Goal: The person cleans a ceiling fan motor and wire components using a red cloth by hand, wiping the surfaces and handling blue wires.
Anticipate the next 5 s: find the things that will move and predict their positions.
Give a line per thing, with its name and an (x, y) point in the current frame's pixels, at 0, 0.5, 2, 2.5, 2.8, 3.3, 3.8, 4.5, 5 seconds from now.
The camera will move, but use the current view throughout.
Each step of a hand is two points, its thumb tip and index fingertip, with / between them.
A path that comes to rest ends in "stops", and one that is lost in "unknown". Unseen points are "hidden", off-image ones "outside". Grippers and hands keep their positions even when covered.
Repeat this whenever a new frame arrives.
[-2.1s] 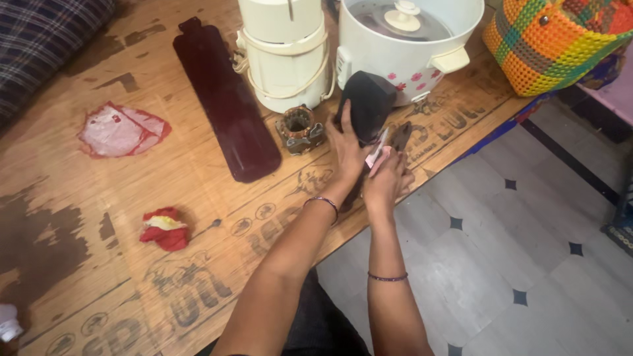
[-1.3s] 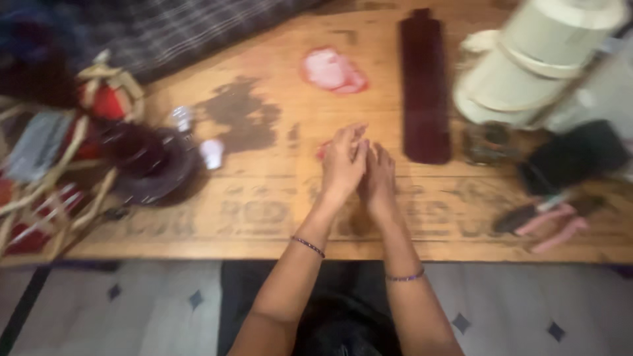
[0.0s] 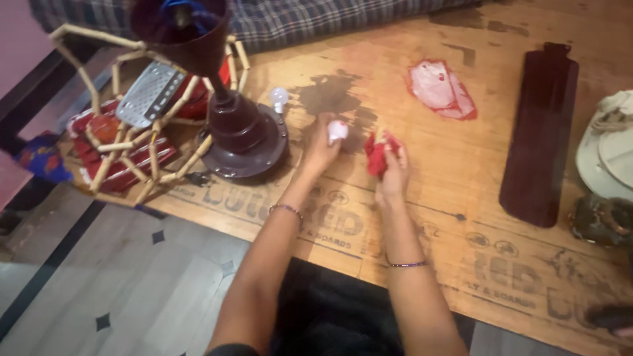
red cloth: (377, 153) (410, 143) (400, 171) (387, 174) (395, 183) (412, 164) (401, 164) (412, 159) (412, 145)
white and pink light bulb: (337, 131) (382, 147) (395, 154) (389, 154) (402, 160) (392, 152) (392, 152) (361, 133) (392, 157)
left hand: (336, 138)/(336, 121) (379, 152)/(384, 145) (388, 154)/(389, 134) (385, 158)/(391, 141) (398, 165)/(405, 144) (392, 164)/(396, 142) (395, 162)/(392, 135) (354, 136)/(363, 125) (390, 169)/(390, 146)
right hand: (388, 146)/(389, 136) (395, 143)/(397, 140) (423, 150)/(415, 149) (408, 146)/(403, 144) (427, 150)/(416, 155) (434, 159)/(429, 158) (421, 149)/(413, 144) (425, 149)/(424, 150) (405, 151)/(403, 145)

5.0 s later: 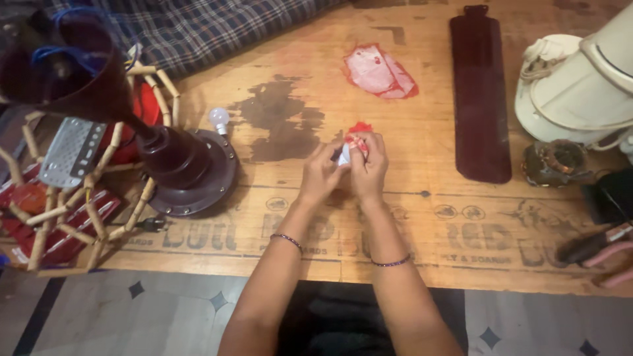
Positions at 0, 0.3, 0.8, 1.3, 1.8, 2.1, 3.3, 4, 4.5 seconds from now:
red cloth: (359, 138) (373, 163) (365, 165) (365, 165) (365, 165) (365, 165) (447, 101) (272, 178) (306, 197)
white and pink light bulb: (344, 154) (367, 163) (411, 155) (549, 207) (567, 207) (569, 205) (580, 203) stops
translucent bluish light bulb: (219, 120) (219, 120) (219, 120) (219, 120) (219, 120) (219, 120) (219, 120) (272, 115) (318, 111)
left hand: (346, 165)/(341, 142) (365, 174)/(363, 150) (407, 168)/(411, 139) (488, 197)/(496, 167) (512, 211)/(523, 191) (506, 208)/(517, 189) (232, 74)/(204, 74) (246, 93)/(235, 95) (324, 119)/(318, 94)
right hand: (355, 144)/(352, 139) (383, 143)/(366, 146) (418, 172)/(429, 140) (532, 216)/(565, 212) (547, 212)/(575, 218) (549, 204)/(590, 214) (443, 119)/(448, 98) (295, 188)/(281, 182) (320, 213)/(306, 203)

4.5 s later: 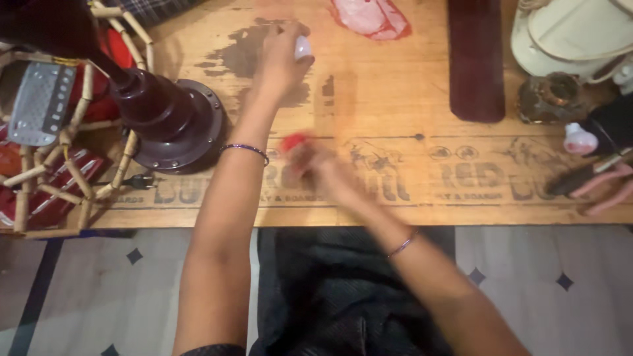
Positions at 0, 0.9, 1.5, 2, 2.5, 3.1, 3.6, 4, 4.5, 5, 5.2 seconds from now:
red cloth: (294, 147) (371, 112) (427, 86) (246, 304) (333, 99) (335, 78) (352, 100) (356, 107) (340, 110) (341, 79) (343, 105)
translucent bluish light bulb: (302, 47) (314, 51) (302, 61) (286, 68) (297, 69) (318, 89) (336, 91) (337, 92) (321, 88) (327, 96) (333, 102)
left hand: (310, 61)/(302, 31) (330, 58)/(313, 24) (316, 60)/(298, 31) (293, 68)/(283, 45) (300, 76)/(298, 60) (327, 95)/(320, 88) (333, 98)/(333, 78) (345, 107)/(344, 88) (330, 99)/(322, 71) (333, 108)/(322, 72) (327, 114)/(330, 86)
right hand: (310, 165)/(295, 156) (207, 299)/(195, 280) (411, 89)/(417, 83) (241, 291)/(217, 301) (365, 90)/(362, 68) (333, 72)/(334, 71) (354, 78)/(338, 86) (355, 86)/(346, 82) (339, 84)/(332, 89) (352, 76)/(347, 74) (347, 76)/(349, 84)

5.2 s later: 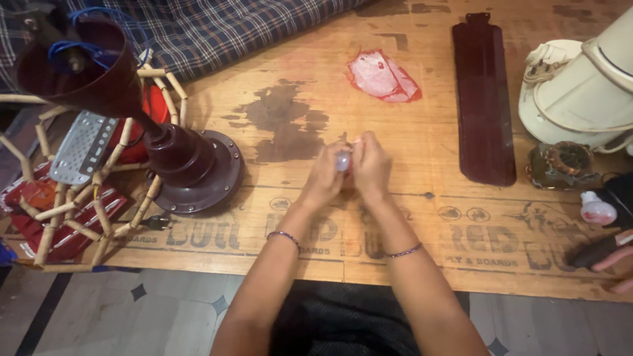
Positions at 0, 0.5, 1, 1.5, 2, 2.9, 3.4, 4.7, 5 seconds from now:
red cloth: (351, 166) (376, 160) (341, 144) (355, 168) (356, 164) (357, 186) (357, 186) (357, 186) (323, 169)
translucent bluish light bulb: (342, 160) (327, 145) (335, 158) (345, 164) (346, 159) (384, 159) (509, 201) (562, 203) (562, 203)
left hand: (337, 169)/(340, 144) (319, 149)/(323, 138) (344, 162)/(343, 142) (340, 163)/(346, 158) (339, 164)/(342, 149) (375, 165)/(379, 149) (486, 195)/(495, 169) (365, 163)/(360, 148) (264, 165)/(262, 158)
right hand: (356, 137)/(357, 143) (381, 136)/(369, 141) (345, 146)/(347, 135) (362, 141)/(356, 149) (367, 138)/(365, 151) (399, 173)/(401, 145) (497, 210)/(526, 192) (373, 187)/(373, 163) (330, 167)/(329, 150)

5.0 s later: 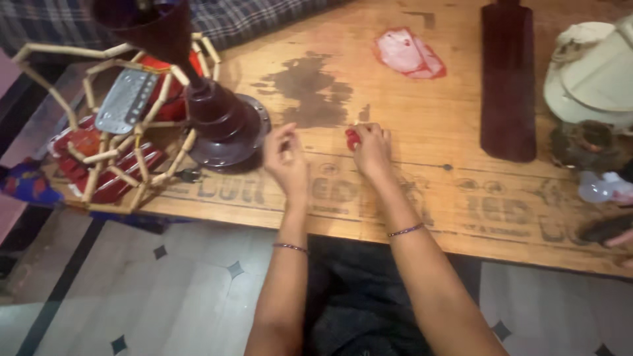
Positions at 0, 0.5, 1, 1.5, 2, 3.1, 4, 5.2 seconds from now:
red cloth: (353, 137) (336, 140) (338, 138) (344, 132) (381, 120) (431, 121) hidden (387, 143)
maroon ceiling fan motor with blue wires: (203, 94) (203, 94) (203, 85) (227, 91) (311, 90) (381, 83) (374, 94) (369, 96)
left hand: (294, 132)/(292, 125) (197, 97)/(158, 80) (196, 63)/(203, 68) (230, 69)/(235, 75) (320, 76)/(311, 74) (384, 70)/(377, 61) (335, 112)/(339, 106) (323, 137)/(320, 117)
right hand: (354, 144)/(354, 127) (347, 149)/(341, 133) (343, 149)/(338, 134) (347, 140)/(344, 126) (381, 119)/(382, 110) (434, 118)/(433, 111) (401, 101)/(390, 94) (376, 157)/(381, 140)

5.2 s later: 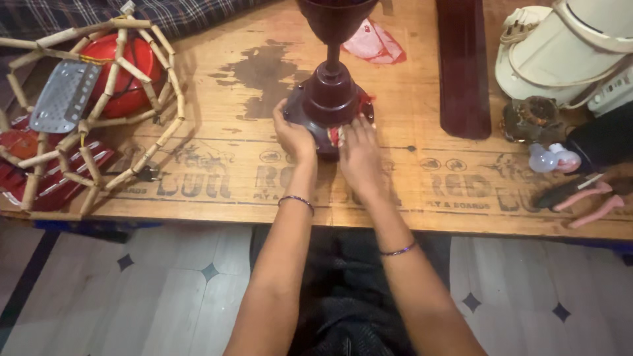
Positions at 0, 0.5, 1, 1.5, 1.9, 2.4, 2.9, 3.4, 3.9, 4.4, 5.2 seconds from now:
red cloth: (351, 117) (373, 143) (366, 122) (361, 103) (335, 138) (358, 102) (337, 141) (351, 117) (328, 158) (325, 145) (352, 112)
left hand: (289, 123)/(285, 102) (292, 122)/(276, 108) (290, 97)/(289, 83) (285, 110)/(282, 96) (285, 118)/(278, 103) (288, 120)/(280, 107) (295, 129)/(281, 121) (285, 97)/(286, 85) (280, 114)/(275, 101) (278, 115)/(273, 104) (280, 100)/(281, 89)
right hand: (343, 141)/(348, 123) (392, 119)/(402, 123) (362, 117)/(361, 92) (357, 132)/(355, 113) (325, 161)/(313, 138) (368, 115)/(360, 100) (354, 147)/(335, 133) (356, 146)/(353, 123) (347, 156)/(334, 142) (338, 155)/(329, 136) (356, 131)/(357, 110)

